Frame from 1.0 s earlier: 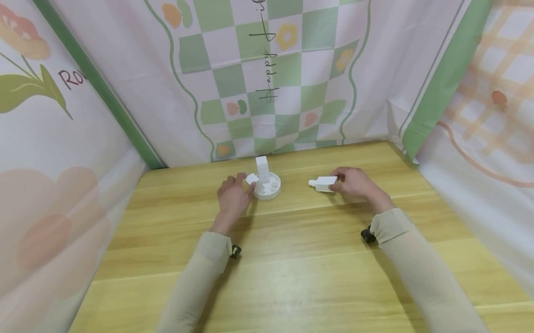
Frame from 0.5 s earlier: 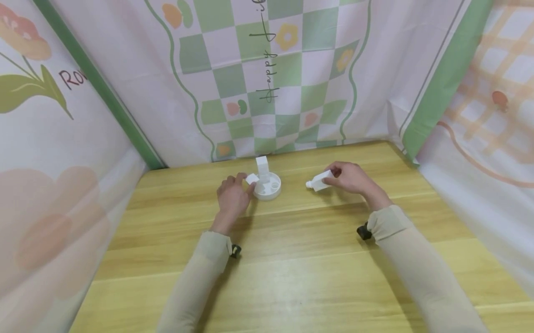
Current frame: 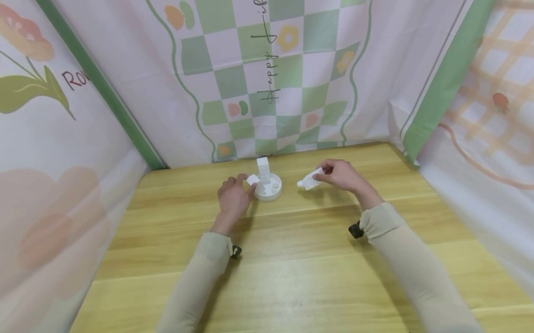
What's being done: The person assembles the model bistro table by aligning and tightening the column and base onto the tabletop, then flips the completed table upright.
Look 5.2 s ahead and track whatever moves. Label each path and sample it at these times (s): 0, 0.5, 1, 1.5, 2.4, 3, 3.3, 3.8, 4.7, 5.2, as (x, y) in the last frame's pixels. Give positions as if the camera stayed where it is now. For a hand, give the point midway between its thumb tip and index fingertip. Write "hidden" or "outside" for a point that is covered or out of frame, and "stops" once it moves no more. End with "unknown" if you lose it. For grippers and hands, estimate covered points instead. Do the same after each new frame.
white square model table leg: (311, 179) (301, 178) (290, 177) (282, 178) (275, 175) (276, 177) (275, 178) (273, 181) (272, 176) (276, 175)
right hand: (327, 173) (315, 172) (302, 171) (294, 172) (287, 171) (286, 172) (289, 175) (284, 176) (282, 171) (287, 172)

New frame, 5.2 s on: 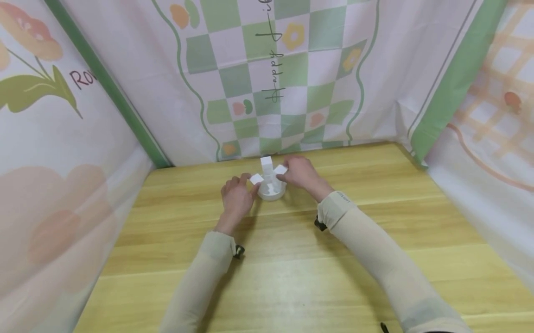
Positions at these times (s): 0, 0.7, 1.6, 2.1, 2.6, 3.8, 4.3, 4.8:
white round model tabletop with legs: (271, 188) (271, 188) (271, 188) (271, 188) (271, 188) (271, 185) (271, 180) (270, 177)
white square model table leg: (279, 175) (281, 178) (281, 179) (282, 179) (281, 180) (282, 173) (282, 167) (280, 161)
left hand: (265, 179) (265, 179) (266, 179) (265, 187) (267, 190) (270, 186) stops
right hand: (291, 172) (294, 175) (294, 177) (296, 181) (298, 189) (295, 185) (295, 182) (294, 174)

